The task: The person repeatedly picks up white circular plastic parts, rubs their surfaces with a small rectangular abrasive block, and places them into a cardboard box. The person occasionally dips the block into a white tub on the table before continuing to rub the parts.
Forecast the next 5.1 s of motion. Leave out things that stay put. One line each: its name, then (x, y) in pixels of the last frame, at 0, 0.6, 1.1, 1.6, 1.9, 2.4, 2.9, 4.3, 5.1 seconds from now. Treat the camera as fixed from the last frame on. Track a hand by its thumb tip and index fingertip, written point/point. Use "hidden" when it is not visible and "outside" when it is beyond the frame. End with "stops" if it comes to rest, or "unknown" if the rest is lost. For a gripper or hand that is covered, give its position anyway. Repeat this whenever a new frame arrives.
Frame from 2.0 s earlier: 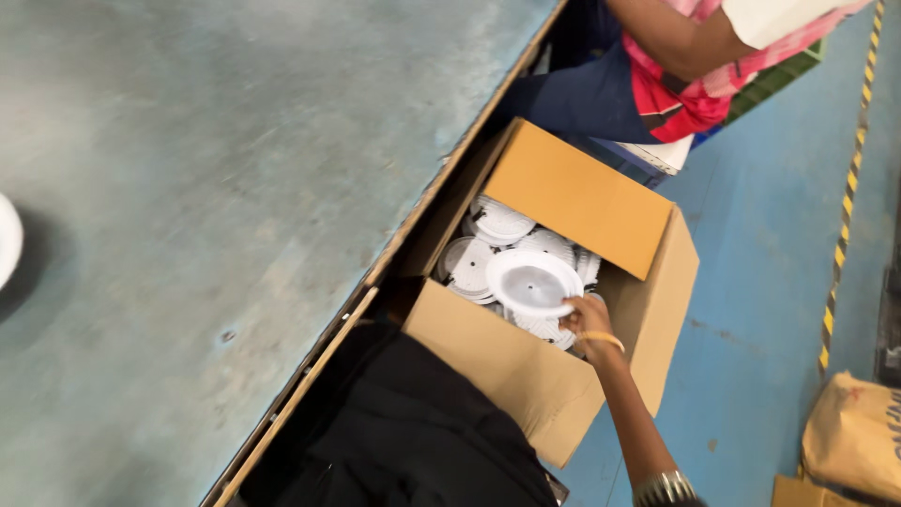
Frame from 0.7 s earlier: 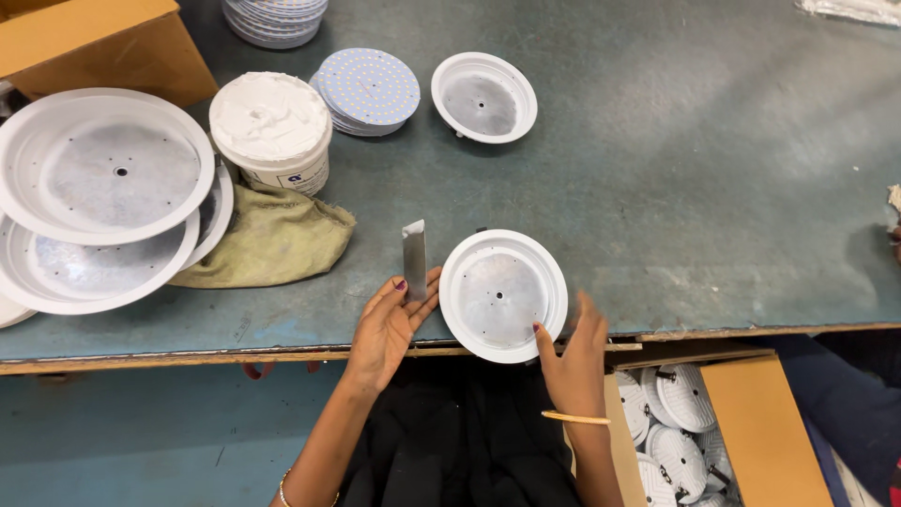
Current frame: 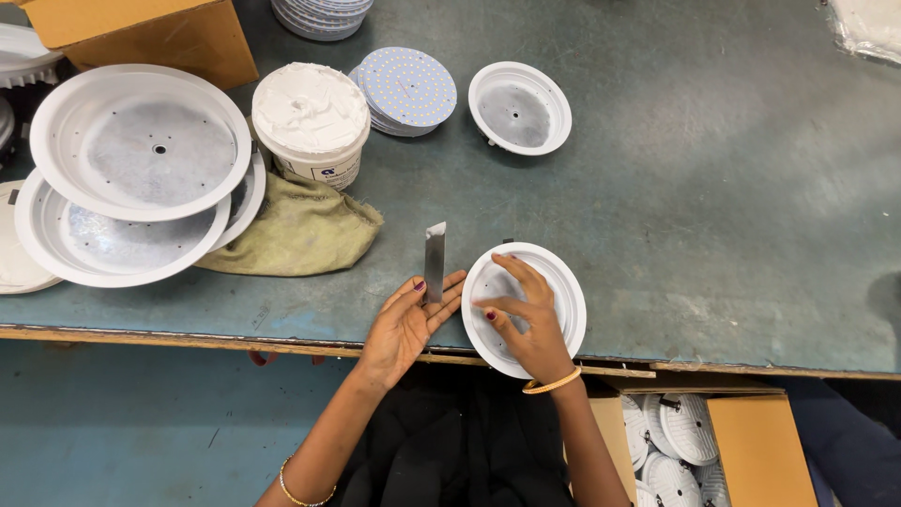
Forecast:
white round lamp housing: (522, 308) (522, 308) (518, 311) (488, 282) (476, 257) (476, 254) (479, 253) (478, 256) (506, 292)
flat rectangular metal scraper: (435, 262) (483, 291) (593, 335) (570, 291) (497, 166) (314, 110) (337, 82) (487, 251) (538, 258)
left hand: (418, 283)/(443, 282) (445, 315)/(453, 303) (466, 261)/(479, 250) (456, 232)/(479, 238) (446, 214)/(468, 219) (445, 211)/(466, 212) (447, 211)/(469, 211) (429, 194)/(469, 209) (498, 264)/(491, 244)
right hand: (483, 315)/(478, 301) (490, 310)/(480, 294) (593, 353)/(596, 332) (572, 302)/(577, 285) (504, 172)/(514, 161) (318, 114)/(309, 103) (337, 76)/(332, 71) (496, 291)/(485, 260) (535, 261)/(529, 256)

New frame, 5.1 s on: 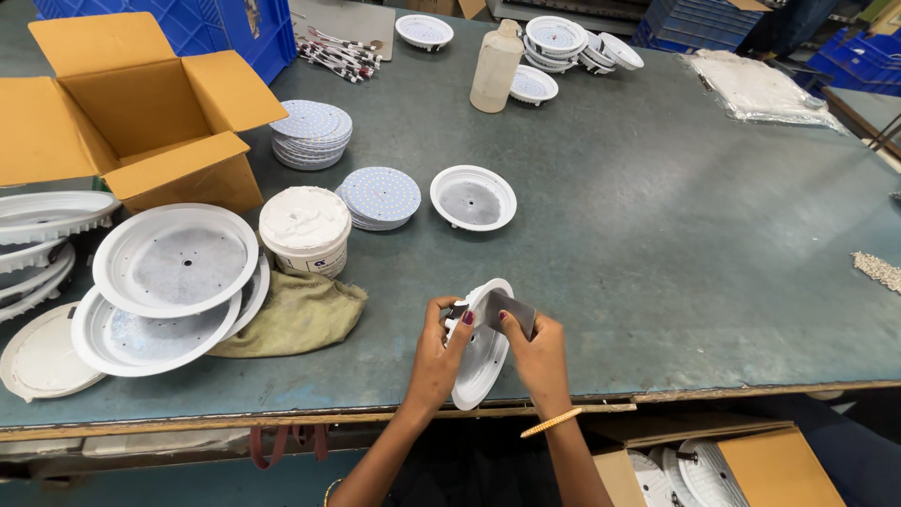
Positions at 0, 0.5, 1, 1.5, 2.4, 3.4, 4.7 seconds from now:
white round lamp housing: (481, 344) (485, 335) (476, 336) (484, 342) (475, 351) (479, 369) (479, 357)
flat rectangular metal scraper: (508, 313) (489, 347) (486, 349) (491, 388) (487, 398) (506, 353) (453, 398)
left hand: (469, 317)/(463, 305) (470, 310)/(465, 300) (454, 298)/(456, 295) (468, 324)/(463, 310) (449, 339)/(446, 320) (456, 376)/(445, 345) (439, 341)/(442, 326)
right hand: (505, 315)/(501, 313) (482, 355)/(475, 330) (511, 368)/(488, 351) (486, 388)/(483, 364) (486, 393)/(475, 375) (500, 345)/(491, 344) (462, 416)/(450, 371)

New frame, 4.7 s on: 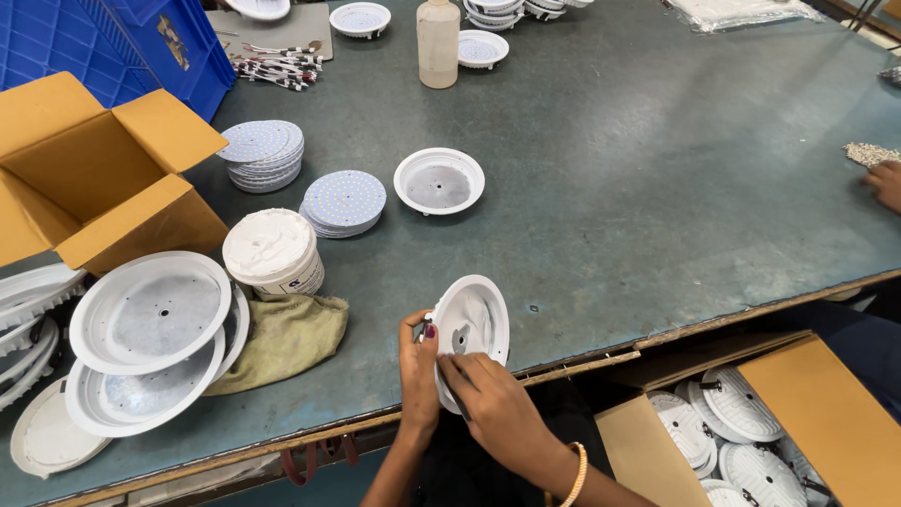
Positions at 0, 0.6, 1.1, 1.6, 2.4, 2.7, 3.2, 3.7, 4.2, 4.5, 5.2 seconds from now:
white round lamp housing: (470, 338) (470, 335) (471, 336) (474, 339) (482, 330) (482, 315) (482, 302) stops
flat rectangular metal scraper: (453, 383) (464, 387) (482, 378) (494, 341) (461, 370) (519, 336) (532, 312) (555, 252) (293, 228) (294, 230) (286, 221)
round LED board disc: (345, 199) (345, 199) (345, 199) (345, 199) (345, 199) (345, 199) (349, 195) (409, 208) (365, 343) (350, 341) (343, 339)
left hand: (431, 330)/(433, 314) (427, 318)/(434, 308) (431, 320)/(436, 309) (436, 326)/(439, 311) (438, 319)/(445, 308) (437, 272)/(457, 282) (398, 182)/(327, 161) (442, 217)/(372, 180) (312, 349)/(367, 298) (297, 351)/(350, 300) (287, 351)/(346, 299)
right hand: (466, 398)/(444, 358) (476, 401)/(460, 368) (483, 379)/(468, 351) (501, 354)/(491, 325) (468, 377)/(455, 344) (516, 344)/(502, 325) (530, 315)/(526, 304) (547, 257)/(547, 248) (310, 223)/(292, 226) (307, 231)/(294, 231) (282, 228)/(270, 202)

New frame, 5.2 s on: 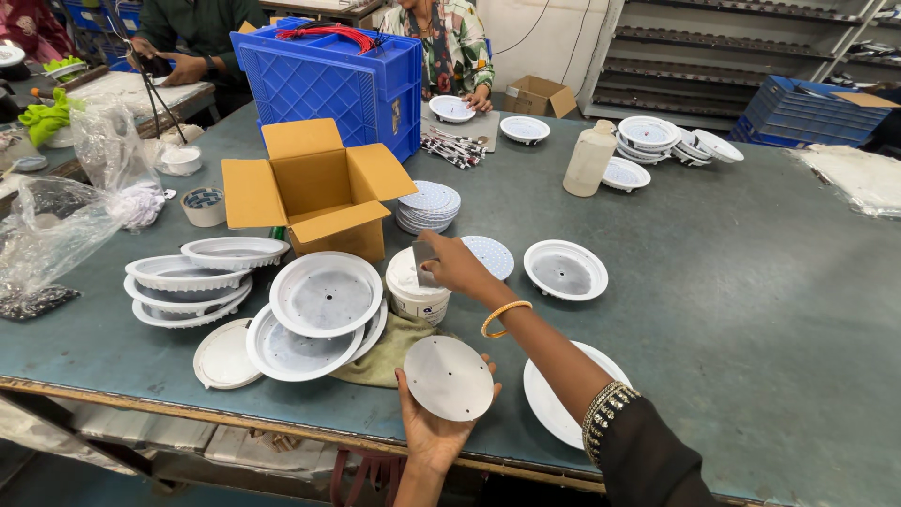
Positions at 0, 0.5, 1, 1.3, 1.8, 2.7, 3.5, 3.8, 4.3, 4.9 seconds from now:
flat rectangular metal scraper: (427, 263) (448, 271) (495, 350) (512, 378) (549, 418) (585, 388) (587, 408) (580, 403) (576, 439) (583, 425)
round LED board disc: (449, 377) (447, 360) (488, 365) (510, 384) (535, 385) (530, 395) (552, 406) (568, 409) stops
left hand: (394, 370)/(453, 345) (396, 355)/(446, 330) (443, 368)/(489, 342) (462, 385)/(510, 362) (468, 393)/(526, 355) (473, 404)/(513, 378) (513, 423)/(529, 377) (533, 434)/(544, 372) (533, 411)/(543, 378) (504, 386)/(549, 392)
right hand: (422, 268)/(421, 245) (452, 273)/(460, 261) (502, 378)/(494, 344) (520, 421)/(509, 384) (555, 411)/(547, 409) (589, 379)/(584, 376) (576, 406)/(575, 393) (571, 401)/(567, 402) (560, 434)/(560, 405) (586, 433)/(577, 409)

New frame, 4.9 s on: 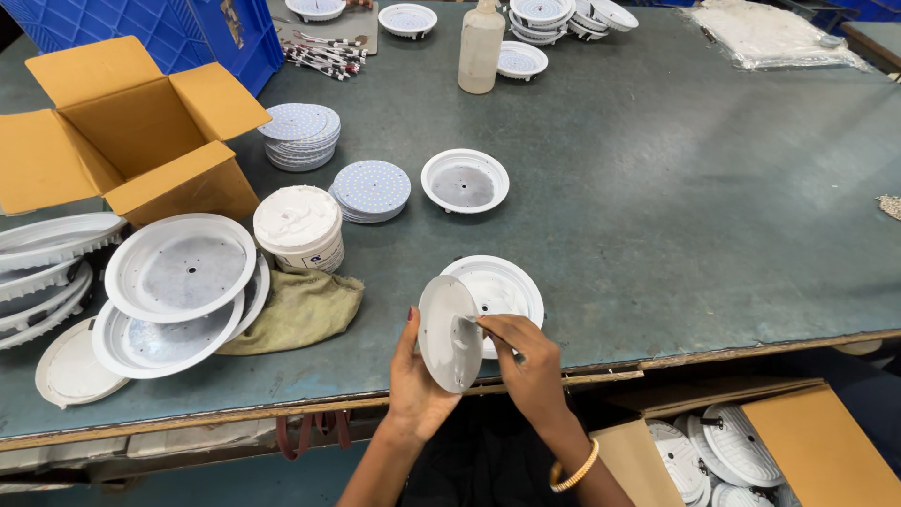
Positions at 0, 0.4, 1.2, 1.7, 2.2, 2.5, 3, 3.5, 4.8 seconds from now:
flat rectangular metal scraper: (490, 331) (488, 362) (480, 337) (498, 315) (480, 369) (504, 330) (474, 410) (487, 383) (510, 384)
left hand: (408, 314)/(458, 306) (444, 329)/(448, 287) (428, 350)/(433, 282) (442, 355)/(449, 292) (444, 338)/(456, 304) (428, 326)/(471, 316) (412, 316)/(467, 312) (401, 320)/(461, 312) (411, 314)/(474, 303)
right hand: (493, 337)/(481, 318) (476, 362)/(472, 348) (470, 335)/(472, 331) (483, 316)/(485, 318) (468, 362)/(466, 334) (488, 336)/(479, 314) (473, 404)/(462, 379) (492, 386)/(475, 360) (516, 385)/(497, 357)

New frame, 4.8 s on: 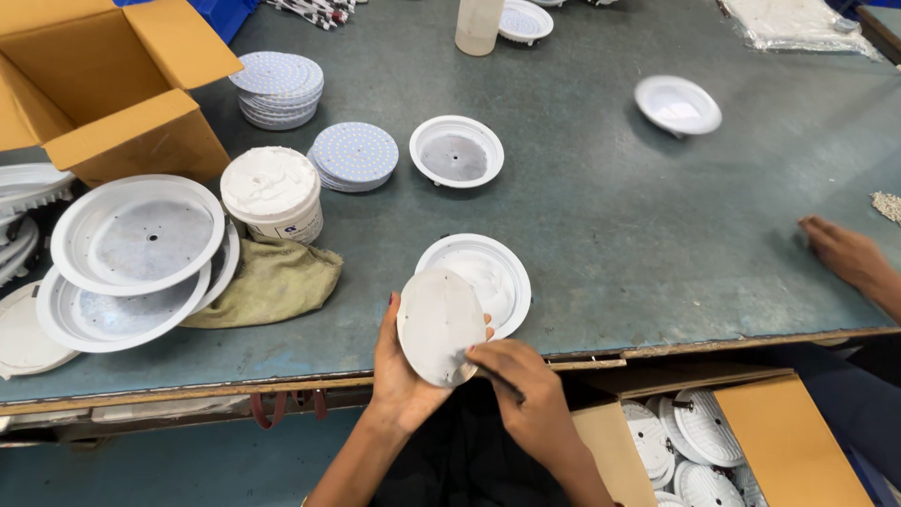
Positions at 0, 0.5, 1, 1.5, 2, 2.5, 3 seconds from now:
white round lamp housing: (473, 287) (473, 287) (473, 287) (479, 286) (730, 244) hidden hidden
flat rectangular metal scraper: (489, 372) (488, 378) (633, 366) (729, 428) (717, 468) (601, 402) (395, 298)
round LED board disc: (441, 327) (447, 310) (473, 284) (477, 287) (729, 246) hidden hidden
left hand: (390, 296)/(457, 286) (390, 281)/(456, 266) (506, 314)/(490, 252) (432, 282)/(422, 258) (663, 320)/(652, 298) (599, 415)/(591, 429) (399, 314)/(396, 332)
right hand: (495, 372)/(477, 344) (495, 379)/(485, 354) (628, 365)/(630, 342) (722, 429)/(728, 411) (723, 473)/(722, 462) (659, 472)/(655, 458) outside

